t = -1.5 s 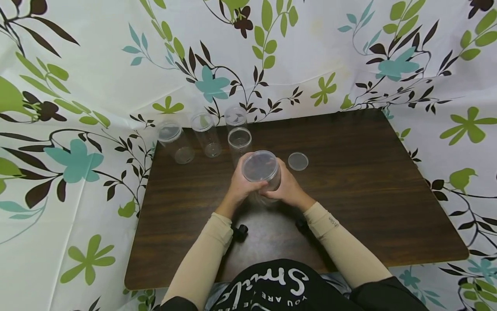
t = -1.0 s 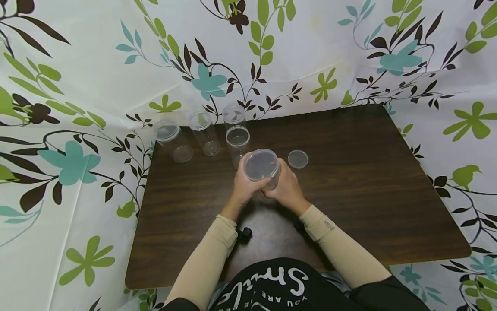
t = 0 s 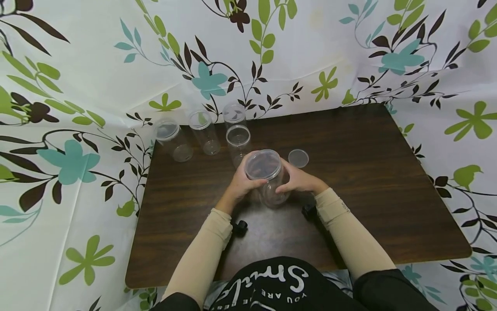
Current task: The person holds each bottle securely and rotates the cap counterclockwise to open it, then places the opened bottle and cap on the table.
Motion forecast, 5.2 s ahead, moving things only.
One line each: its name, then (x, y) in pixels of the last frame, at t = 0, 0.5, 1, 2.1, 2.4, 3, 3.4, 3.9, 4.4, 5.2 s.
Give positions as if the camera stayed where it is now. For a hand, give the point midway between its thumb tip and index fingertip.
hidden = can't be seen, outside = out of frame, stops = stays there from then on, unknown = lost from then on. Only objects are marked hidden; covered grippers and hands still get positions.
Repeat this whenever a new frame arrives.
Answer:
large clear plastic jar: (270, 182) (267, 173) (268, 172) (268, 177) (267, 174) (267, 179) (268, 179) (267, 173) (265, 173) (269, 179)

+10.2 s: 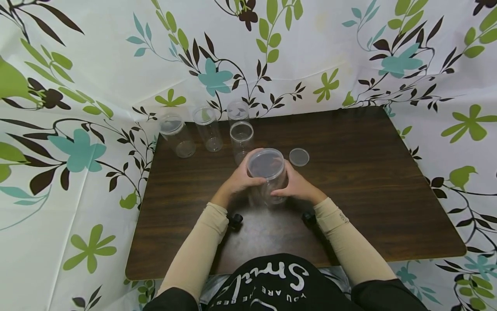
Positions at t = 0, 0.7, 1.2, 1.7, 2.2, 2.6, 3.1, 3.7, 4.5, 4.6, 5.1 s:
large clear plastic jar: (270, 180) (269, 170) (275, 169) (269, 182) (268, 171) (269, 170) (272, 182) (271, 187) (273, 172) stops
large translucent jar lid: (266, 164) (265, 157) (276, 150) (266, 164) (265, 156) (267, 155) (271, 161) (268, 167) (270, 159) (270, 159) (274, 156)
right hand: (271, 176) (273, 170) (277, 168) (271, 177) (271, 170) (271, 170) (275, 176) (272, 181) (276, 174) stops

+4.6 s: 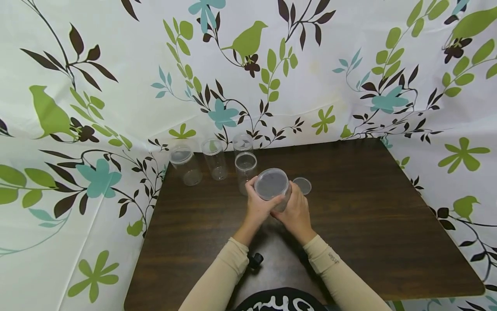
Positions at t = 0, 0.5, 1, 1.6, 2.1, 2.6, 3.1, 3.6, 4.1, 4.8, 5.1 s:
large clear plastic jar: (275, 196) (277, 196) (273, 213) (273, 204) (275, 197) (273, 210) (271, 212) (272, 199) (272, 203) (270, 208) (272, 199)
large translucent jar lid: (272, 184) (275, 181) (272, 191) (272, 187) (273, 183) (270, 192) (266, 195) (269, 185) (271, 184) (266, 191) (267, 185)
left hand: (269, 187) (264, 186) (260, 189) (270, 188) (266, 185) (256, 189) (261, 192) (265, 184) (258, 187) (264, 189) (264, 185)
right hand: (278, 198) (279, 196) (276, 207) (274, 202) (277, 198) (276, 206) (272, 207) (272, 200) (272, 201) (271, 204) (272, 199)

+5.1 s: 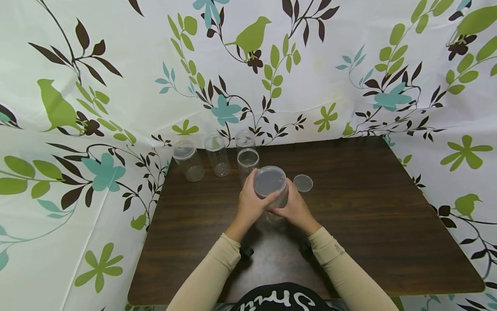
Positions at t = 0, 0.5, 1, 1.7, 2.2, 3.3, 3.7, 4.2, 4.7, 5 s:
large clear plastic jar: (273, 195) (277, 196) (273, 215) (273, 198) (273, 196) (276, 208) (274, 199) (273, 199) (278, 194) (279, 192)
large translucent jar lid: (269, 181) (277, 177) (269, 193) (268, 181) (270, 178) (271, 188) (270, 183) (265, 180) (247, 183) (243, 186)
left hand: (266, 181) (262, 182) (260, 187) (266, 179) (262, 179) (267, 186) (269, 180) (261, 176) (244, 181) (233, 189)
right hand: (274, 195) (277, 194) (275, 209) (272, 195) (274, 194) (276, 202) (273, 197) (273, 198) (280, 192) (281, 190)

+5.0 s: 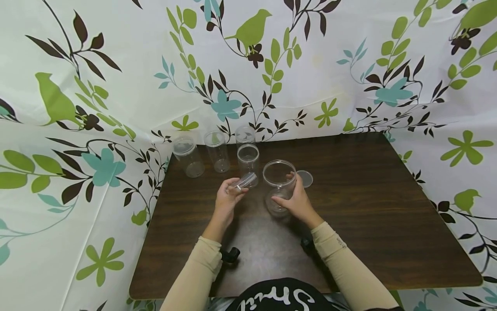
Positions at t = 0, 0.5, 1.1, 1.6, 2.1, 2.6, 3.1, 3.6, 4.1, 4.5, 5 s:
large clear plastic jar: (280, 188) (280, 185) (281, 183) (283, 180) (284, 171) (283, 160) (279, 153) (278, 150) stops
large translucent jar lid: (243, 182) (233, 186) (223, 187) (217, 188) (215, 193) (212, 193) (209, 194) (207, 196) (206, 197) stops
left hand: (233, 184) (218, 186) (210, 191) (204, 190) (202, 194) (201, 196) (198, 196) (197, 198) (195, 201) (190, 203) (184, 203)
right hand: (281, 186) (282, 182) (283, 180) (284, 177) (285, 171) (284, 159) (282, 151) (280, 149) stops

